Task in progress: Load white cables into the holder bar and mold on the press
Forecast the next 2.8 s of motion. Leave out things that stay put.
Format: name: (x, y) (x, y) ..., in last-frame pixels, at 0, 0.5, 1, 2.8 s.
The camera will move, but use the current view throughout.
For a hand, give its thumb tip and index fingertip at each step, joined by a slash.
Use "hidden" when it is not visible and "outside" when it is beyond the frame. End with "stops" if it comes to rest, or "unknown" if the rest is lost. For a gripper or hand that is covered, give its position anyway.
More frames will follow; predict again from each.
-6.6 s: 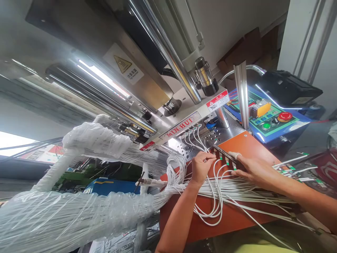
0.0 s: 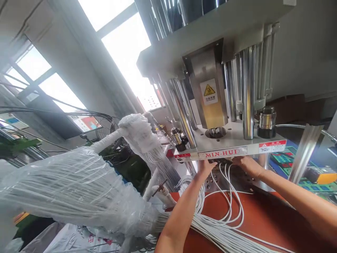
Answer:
left hand: (217, 164)/(212, 156) (208, 159)/(211, 156) (212, 163)/(215, 158) (221, 247)/(222, 237)

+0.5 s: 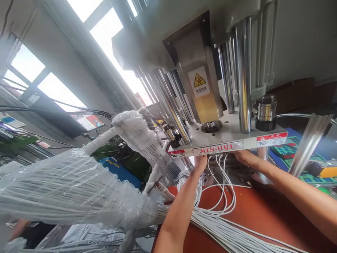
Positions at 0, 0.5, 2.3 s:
left hand: (206, 153)/(210, 150) (209, 157)/(213, 152) (213, 244)/(215, 234)

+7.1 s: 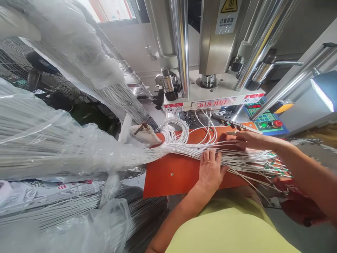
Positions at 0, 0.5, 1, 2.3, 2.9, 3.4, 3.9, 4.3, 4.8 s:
metal holder bar: (236, 125) (236, 125) (236, 125) (236, 125) (236, 125) (236, 125) (232, 125) (240, 137) (260, 134)
small bunch of white cables: hidden hidden hidden hidden (245, 166) (249, 167) (227, 163) (228, 163) (234, 163)
right hand: (236, 144)/(235, 144) (240, 146)/(226, 136) (243, 144)/(239, 149) (248, 156)/(243, 159) (263, 134)/(248, 125) (260, 142)/(247, 130) (248, 131)/(242, 132) (246, 148)/(239, 143) (261, 148)/(256, 139)

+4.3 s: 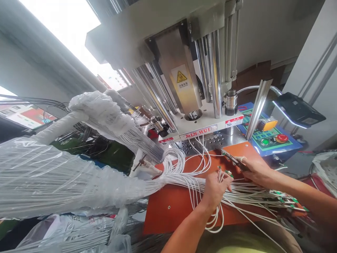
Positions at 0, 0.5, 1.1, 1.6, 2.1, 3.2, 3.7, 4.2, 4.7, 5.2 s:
metal holder bar: (234, 160) (254, 155) (238, 164) (239, 167) (240, 168) (240, 167) (240, 168) (239, 166) stops
small bunch of white cables: (220, 193) (225, 194) (229, 202) (229, 202) (230, 201) (227, 200) (226, 202) (224, 198) stops
left hand: (231, 177)/(230, 179) (236, 180)/(233, 188) (242, 191)/(243, 191) (240, 191)/(243, 190) (243, 186)/(241, 189) (233, 180)/(236, 181) (232, 179)/(235, 179) (222, 167)/(222, 169) (225, 165)/(221, 167) (229, 169)/(228, 169)
right hand: (244, 173)/(236, 167) (259, 172)/(255, 161) (248, 182)/(238, 164) (247, 183)/(237, 170) (246, 187)/(237, 171) (244, 184)/(238, 173) (243, 185)/(235, 170) (243, 184)/(236, 165) (243, 184)/(236, 168) (246, 184)/(237, 169)

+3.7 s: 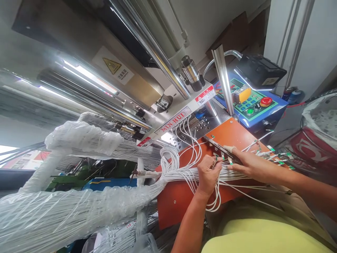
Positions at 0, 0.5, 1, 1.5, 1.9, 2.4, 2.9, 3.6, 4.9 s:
metal holder bar: (223, 150) (222, 149) (223, 149) (222, 147) (222, 148) (222, 149) (224, 148) (223, 149) (215, 152)
small bunch of white cables: (217, 186) (215, 183) (217, 182) (216, 180) (217, 179) (216, 181) (217, 183) (215, 180) (200, 190)
left hand: (220, 162)/(223, 161) (208, 154)/(210, 155) (209, 152)/(208, 154) (214, 154)/(215, 153) (215, 155)/(218, 155) (215, 153)/(215, 152) (229, 146)/(223, 138) (208, 151)/(209, 151) (210, 153)/(211, 153)
right hand: (228, 166)/(221, 152) (228, 166)/(221, 148) (228, 166)/(222, 150) (230, 165)/(222, 152) (230, 165)/(222, 153) (230, 166)/(222, 151) (229, 165)/(223, 152) (228, 165)/(222, 148) (235, 167)/(229, 155)

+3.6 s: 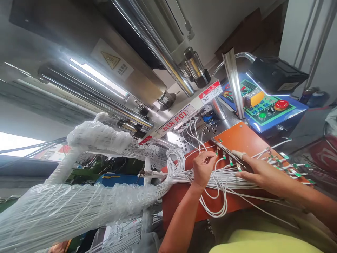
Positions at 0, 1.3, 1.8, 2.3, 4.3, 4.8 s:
metal holder bar: (232, 156) (223, 157) (225, 163) stops
small bunch of white cables: (194, 137) (194, 137) (196, 137) (199, 137) (225, 131) hidden
small bunch of white cables: (222, 190) (206, 198) (179, 208) stops
left hand: (215, 156)/(216, 156) (217, 158)/(218, 158) (194, 149)/(190, 147) (194, 132)/(195, 135) (215, 139)/(217, 146) unknown
right hand: (237, 172)/(230, 153) (244, 174)/(238, 161) (190, 128)/(190, 122) (188, 132)/(193, 132) unknown

